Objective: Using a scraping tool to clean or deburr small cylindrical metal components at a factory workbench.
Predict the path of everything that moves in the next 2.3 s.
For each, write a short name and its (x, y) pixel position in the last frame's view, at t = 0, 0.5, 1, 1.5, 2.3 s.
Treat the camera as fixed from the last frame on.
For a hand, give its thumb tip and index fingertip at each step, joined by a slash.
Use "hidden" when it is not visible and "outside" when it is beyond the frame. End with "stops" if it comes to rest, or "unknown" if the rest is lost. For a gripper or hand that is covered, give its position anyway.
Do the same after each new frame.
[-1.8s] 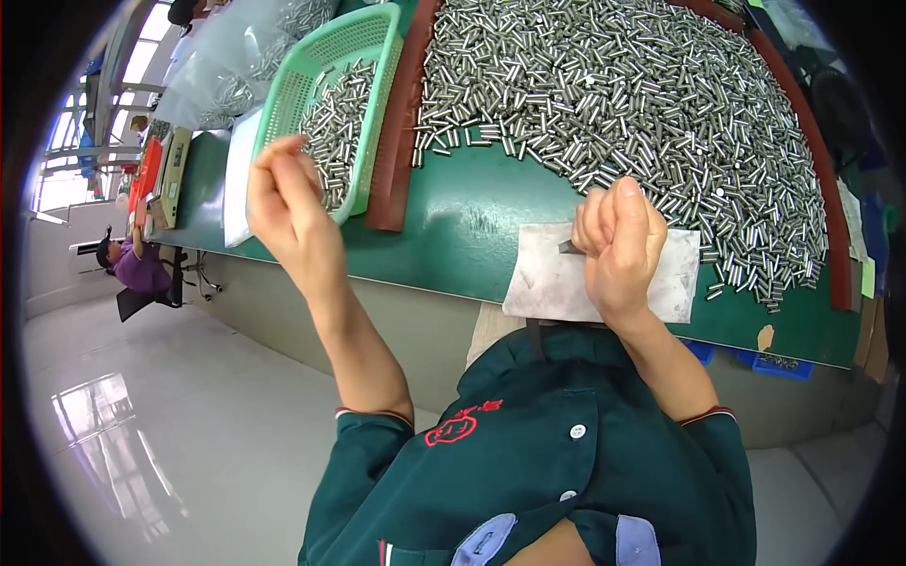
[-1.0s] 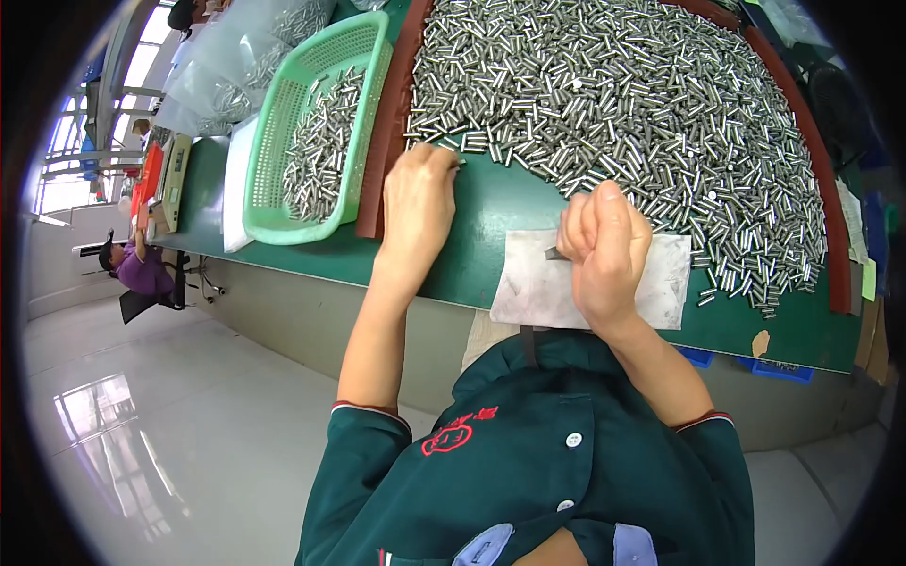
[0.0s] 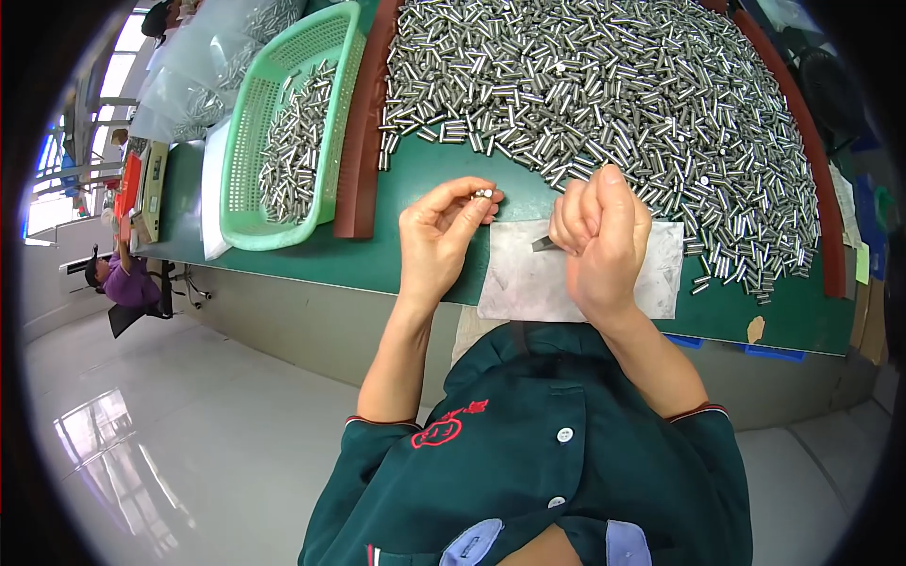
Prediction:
small bunch of steel pins: (483, 194) (484, 195) (503, 235) (522, 255) (524, 254)
left hand: (483, 200)/(489, 186) (482, 200)/(491, 187) (500, 238)/(514, 232) (510, 265)/(519, 248) (510, 263)/(505, 263)

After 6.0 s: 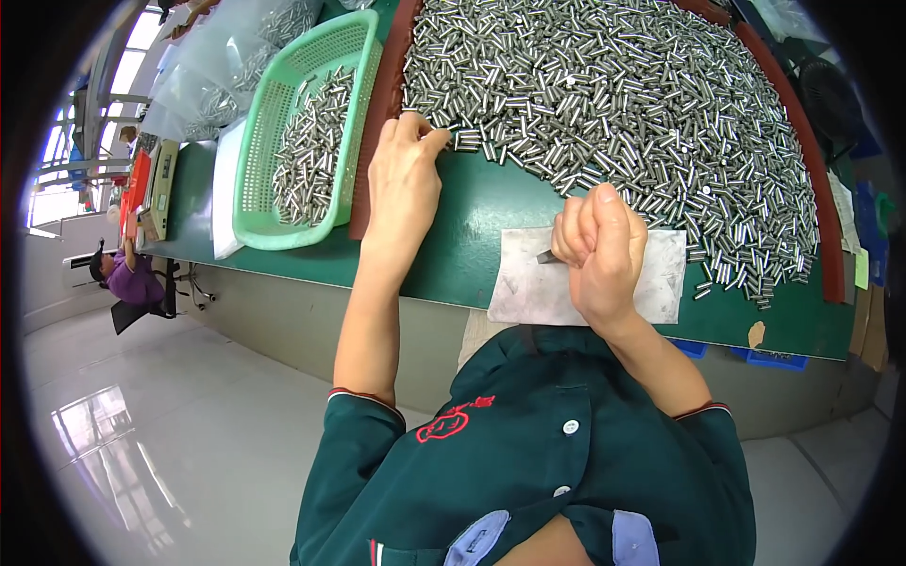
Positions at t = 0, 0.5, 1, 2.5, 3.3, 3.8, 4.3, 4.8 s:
small bunch of steel pins: hidden (450, 154) (456, 159) (480, 188) (445, 201) (522, 260) stops
left hand: (423, 152)/(439, 137) (441, 166)/(441, 154) (446, 164)/(445, 158) (463, 184)/(496, 181) (432, 200)/(446, 192) (507, 269)/(512, 258) stops
right hand: (598, 189)/(595, 246) (597, 191)/(595, 246) (598, 192)/(596, 247) (601, 188)/(594, 242) (609, 185)/(598, 241) (627, 186)/(611, 244) (617, 185)/(605, 241) (617, 182)/(603, 237)

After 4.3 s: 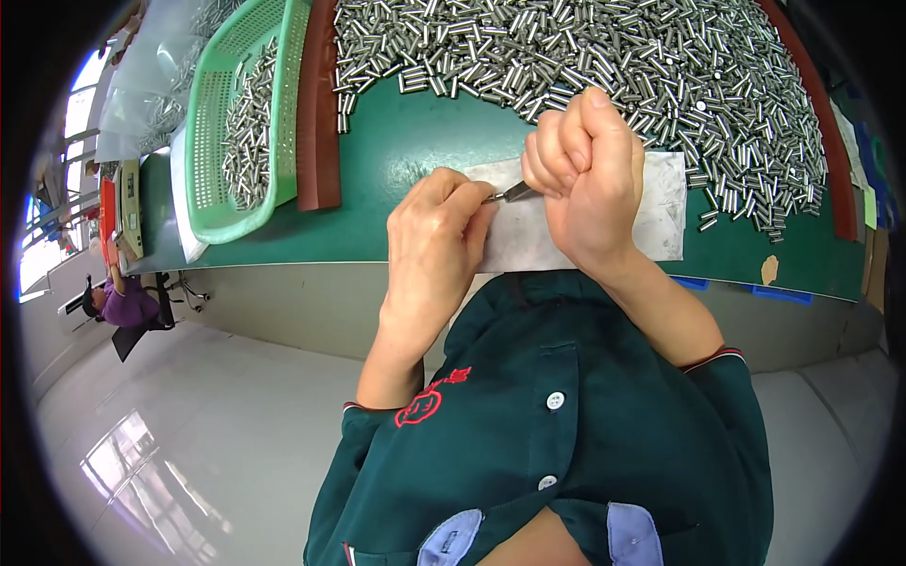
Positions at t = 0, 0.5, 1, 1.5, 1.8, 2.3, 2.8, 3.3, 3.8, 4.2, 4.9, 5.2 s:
metal scraping blade: (518, 190) (518, 188) (505, 190) (530, 190) (535, 194) (527, 200) (526, 197) (512, 198) (541, 196) stops
small bunch of steel pins: (494, 198) (493, 199) (496, 198) (488, 197) (501, 201) (500, 200) (500, 199) (499, 198) (498, 202) (495, 193) (459, 177) hidden
left hand: (481, 208)/(483, 196) (480, 209)/(481, 199) (481, 207)/(478, 200) (485, 208)/(475, 193) (492, 220)/(483, 216) (493, 215)/(482, 216) (492, 215)/(481, 216) (492, 214)/(481, 215) (491, 213)/(483, 206) (488, 200)/(485, 192) (454, 185)/(456, 176) (221, 161)/(202, 151)
right hand: (591, 94)/(585, 164) (590, 91)/(582, 160) (550, 114)/(550, 182) (613, 100)/(599, 169) (612, 102)/(600, 172) (595, 103)/(595, 175) (600, 102)/(596, 173) (561, 120)/(560, 191) (615, 110)/(602, 181) stops

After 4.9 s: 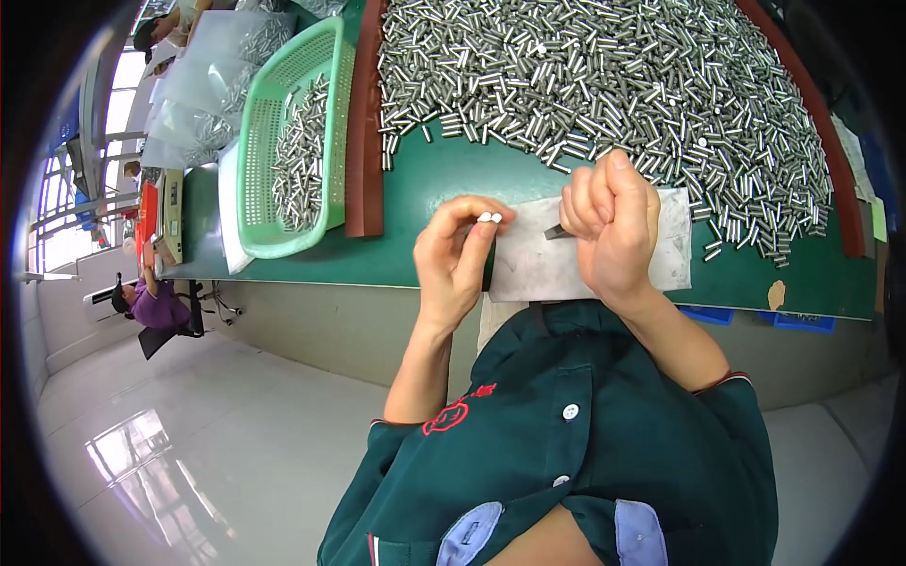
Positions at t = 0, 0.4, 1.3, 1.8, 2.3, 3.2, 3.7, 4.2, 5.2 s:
pair of steel pins: hidden hidden hidden hidden hidden hidden hidden (439, 136) (465, 135)
left hand: (485, 225)/(487, 217) (284, 189)/(268, 178) (461, 165)/(461, 161) (460, 167)/(470, 152) (475, 168)/(476, 156) (437, 148)/(444, 158) (460, 130)/(434, 148) (433, 141)/(424, 138) (463, 141)/(459, 135)

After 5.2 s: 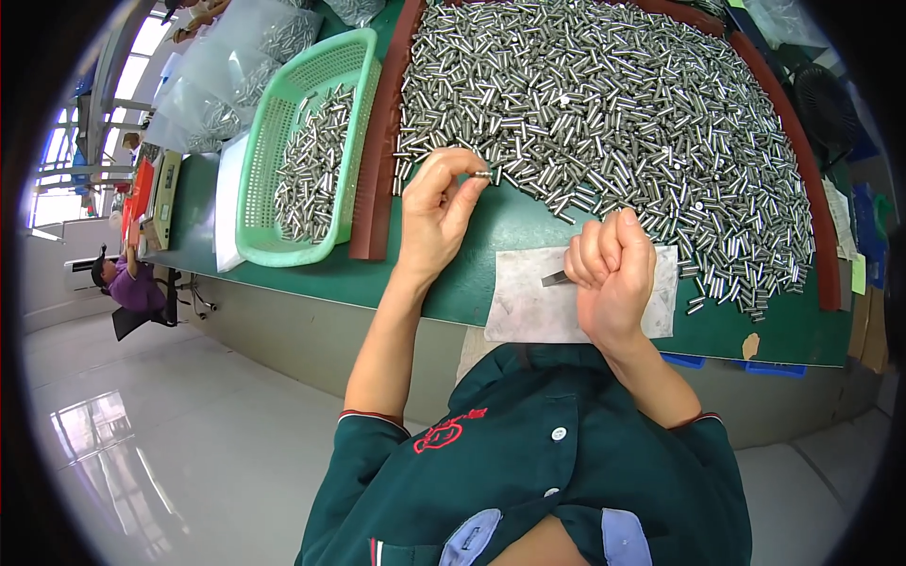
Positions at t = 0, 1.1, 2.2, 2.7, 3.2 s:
pair of steel pins: (481, 174) (478, 179) (478, 180) (428, 200) hidden
left hand: (479, 179)/(476, 173) (463, 177)/(491, 176) (474, 182)/(497, 181) (417, 161)/(440, 185) (464, 164)/(457, 160)

